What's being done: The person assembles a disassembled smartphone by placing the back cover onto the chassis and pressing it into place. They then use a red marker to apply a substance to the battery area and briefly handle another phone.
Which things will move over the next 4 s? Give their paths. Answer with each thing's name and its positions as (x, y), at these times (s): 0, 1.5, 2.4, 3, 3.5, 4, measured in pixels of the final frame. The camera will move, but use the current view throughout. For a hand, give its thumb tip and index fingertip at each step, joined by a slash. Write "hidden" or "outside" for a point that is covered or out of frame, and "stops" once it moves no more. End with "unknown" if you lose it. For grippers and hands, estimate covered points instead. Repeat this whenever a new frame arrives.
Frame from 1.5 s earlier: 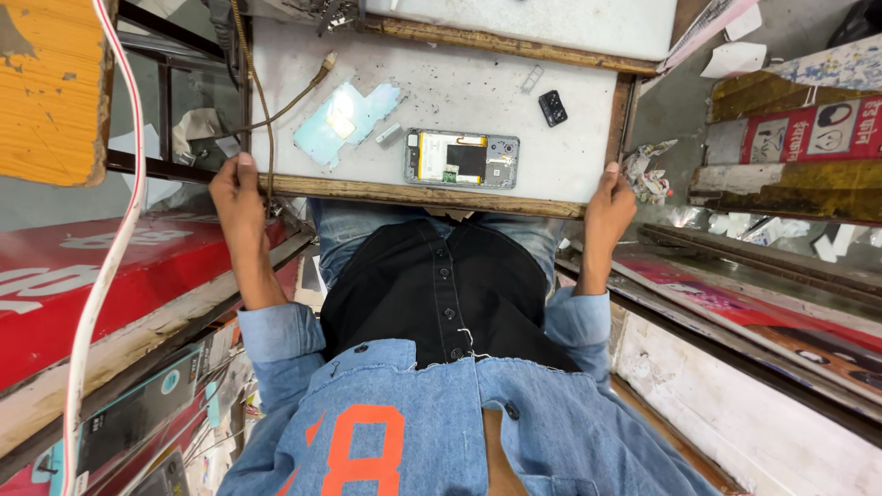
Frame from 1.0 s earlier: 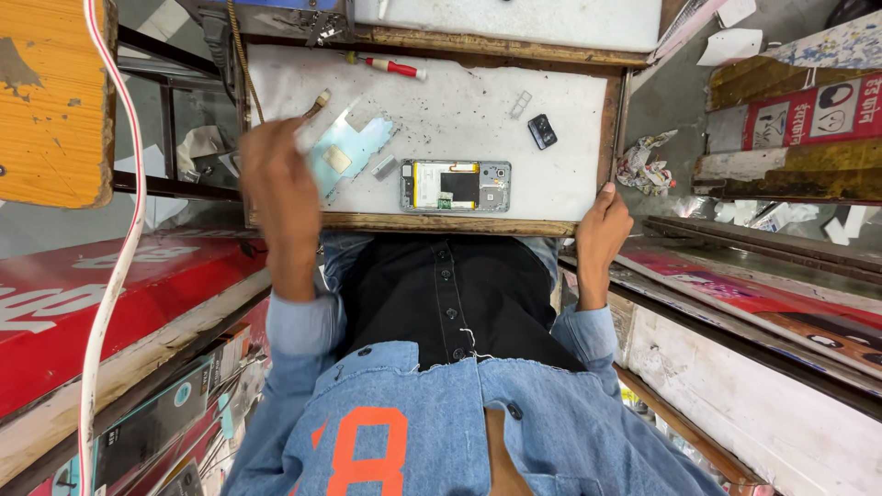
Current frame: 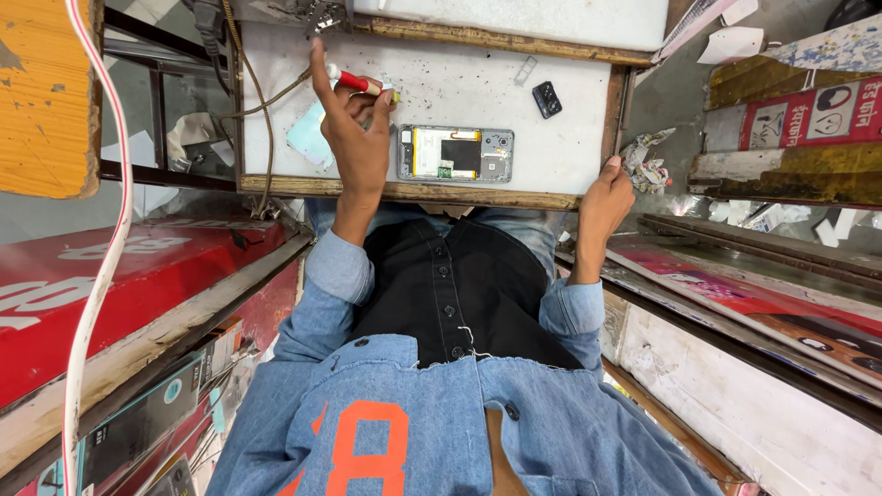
red and white screwdriver: (361, 84) (366, 108) (367, 110) (366, 108) (391, 117) hidden
left hand: (389, 95)/(319, 50) (393, 115)/(335, 73) (392, 119)/(338, 73) (393, 118)/(339, 71) (406, 128)/(383, 86) (408, 136)/(429, 87)
right hand: (617, 157)/(605, 172) (436, 158)/(417, 137) (434, 160)/(422, 141) stops

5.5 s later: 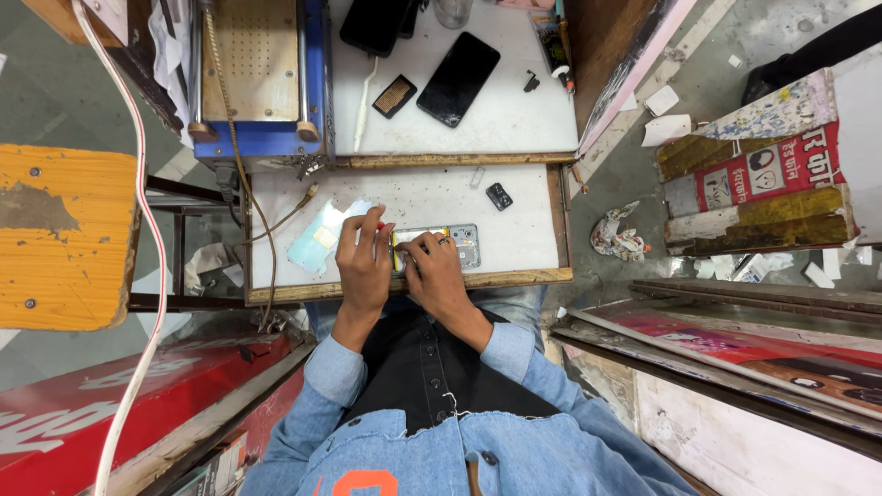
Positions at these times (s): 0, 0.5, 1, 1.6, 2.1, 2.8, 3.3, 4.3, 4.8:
red and white screwdriver: (383, 229) (365, 223) (360, 225) (392, 234) (373, 229) (362, 230) hidden hidden (391, 237)
left hand: (388, 225)/(381, 204) (379, 228)/(345, 194) (375, 228)/(336, 198) (394, 233)/(388, 210) (385, 225)/(366, 203) (379, 233)/(340, 204) (395, 243)/(407, 212) (393, 242)/(397, 209) (392, 233)/(395, 202)

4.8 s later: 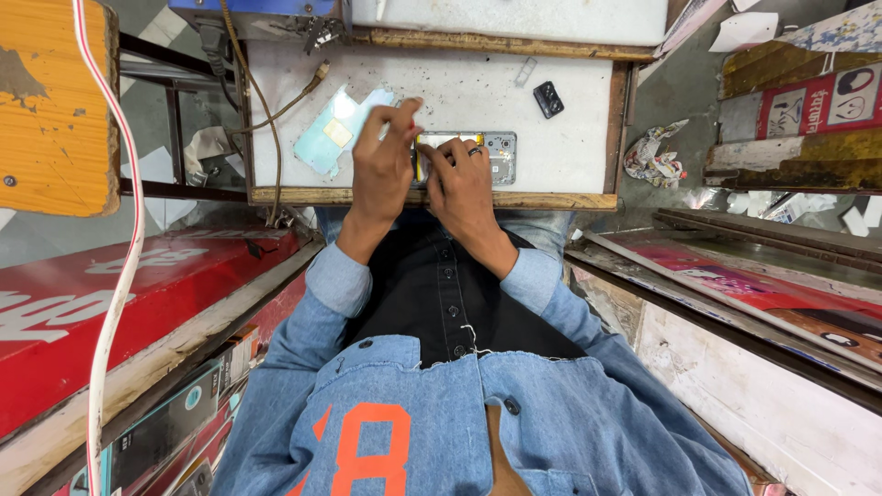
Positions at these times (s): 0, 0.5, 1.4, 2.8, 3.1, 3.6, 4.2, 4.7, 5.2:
red and white screwdriver: (412, 132) (411, 134) (397, 62) (363, 99) (350, 116) (356, 119) (362, 122) hidden hidden
left hand: (413, 127)/(419, 92) (421, 133)/(415, 95) (408, 73)/(383, 32) (388, 101)/(325, 65) (375, 109)/(320, 83) (378, 114)/(323, 84) (383, 118)/(328, 87) (415, 137)/(411, 106) (411, 140)/(415, 101)

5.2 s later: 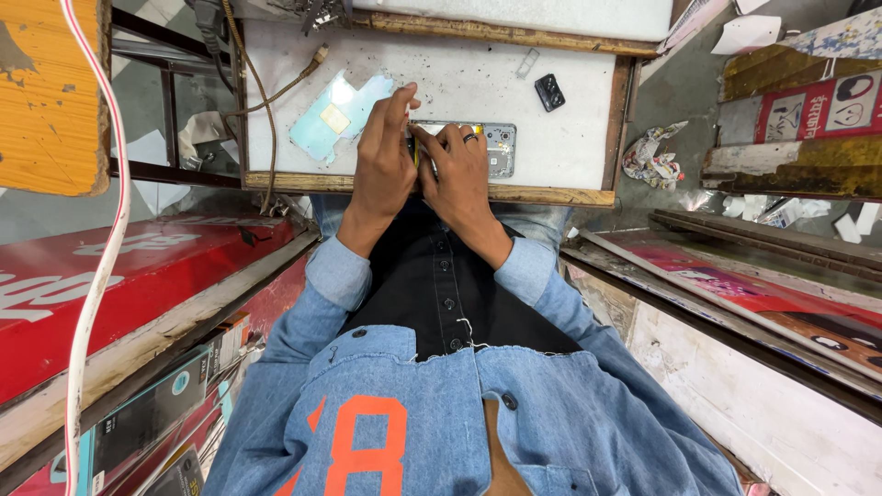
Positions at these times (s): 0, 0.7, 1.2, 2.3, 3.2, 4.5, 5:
red and white screwdriver: hidden hidden hidden (372, 60) (362, 152) (369, 158) (373, 160)
left hand: (406, 125)/(410, 83) (412, 115)/(410, 82) (410, 127)/(413, 78) (389, 66)/(350, 27) (393, 154)/(337, 112) (396, 164)/(335, 120) (399, 166)/(343, 120)
right hand: (423, 153)/(413, 125) (426, 155)/(417, 126) (429, 156)/(419, 127) (430, 161)/(408, 122) (457, 152)/(448, 140) (463, 158)/(452, 146) (466, 159)/(455, 147)

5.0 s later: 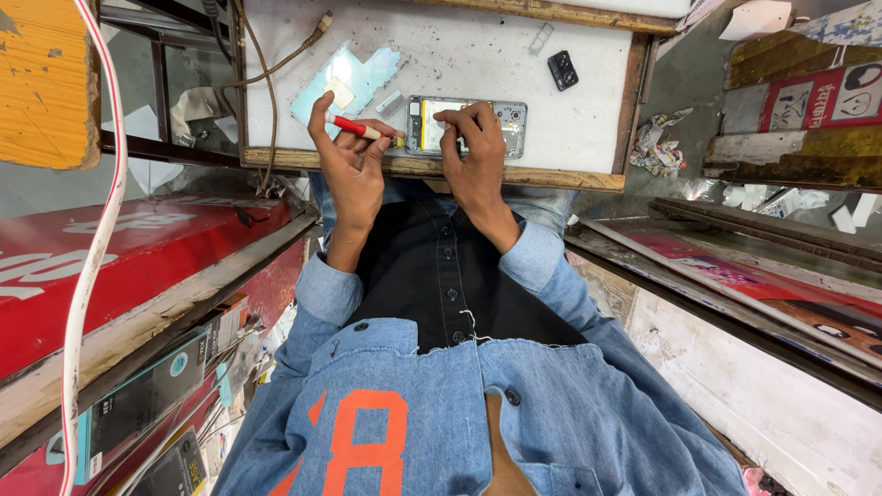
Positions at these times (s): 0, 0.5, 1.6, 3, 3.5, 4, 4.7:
red and white screwdriver: (362, 130) (366, 131) (405, 144) (424, 150) (424, 146) (417, 151) (408, 146)
left hand: (388, 135)/(333, 91) (392, 138)/(339, 92) (411, 149)/(397, 111) (430, 158)/(430, 126) (422, 152)/(430, 119) (419, 160)/(420, 130) (415, 154)/(400, 110)

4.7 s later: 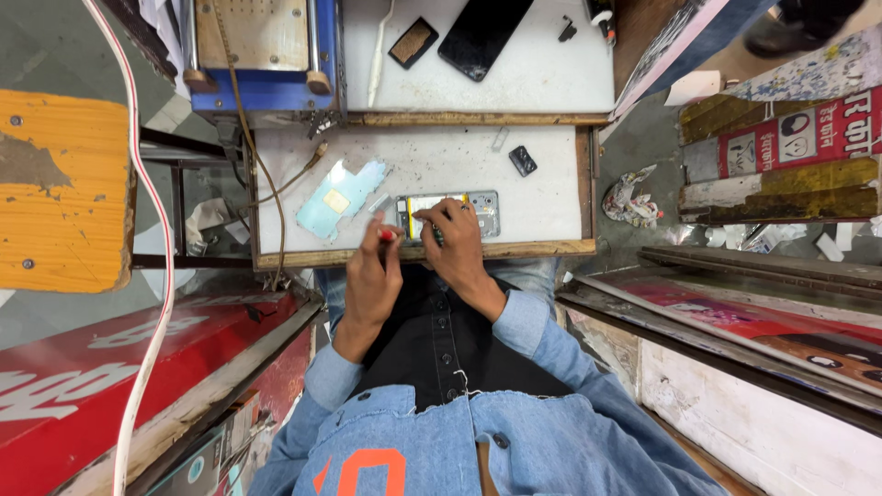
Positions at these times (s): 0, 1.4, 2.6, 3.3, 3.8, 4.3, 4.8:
red and white screwdriver: (389, 236) (372, 195) (370, 210) stops
smartphone with light-coloured edge: hidden hidden hidden hidden (561, 38) (552, 36) (547, 27)
left hand: (396, 241)/(378, 211) (395, 198)/(349, 169) (395, 213)/(347, 189) (389, 213)/(338, 190) stops
right hand: (427, 221)/(418, 214) (477, 191)/(470, 185) unknown

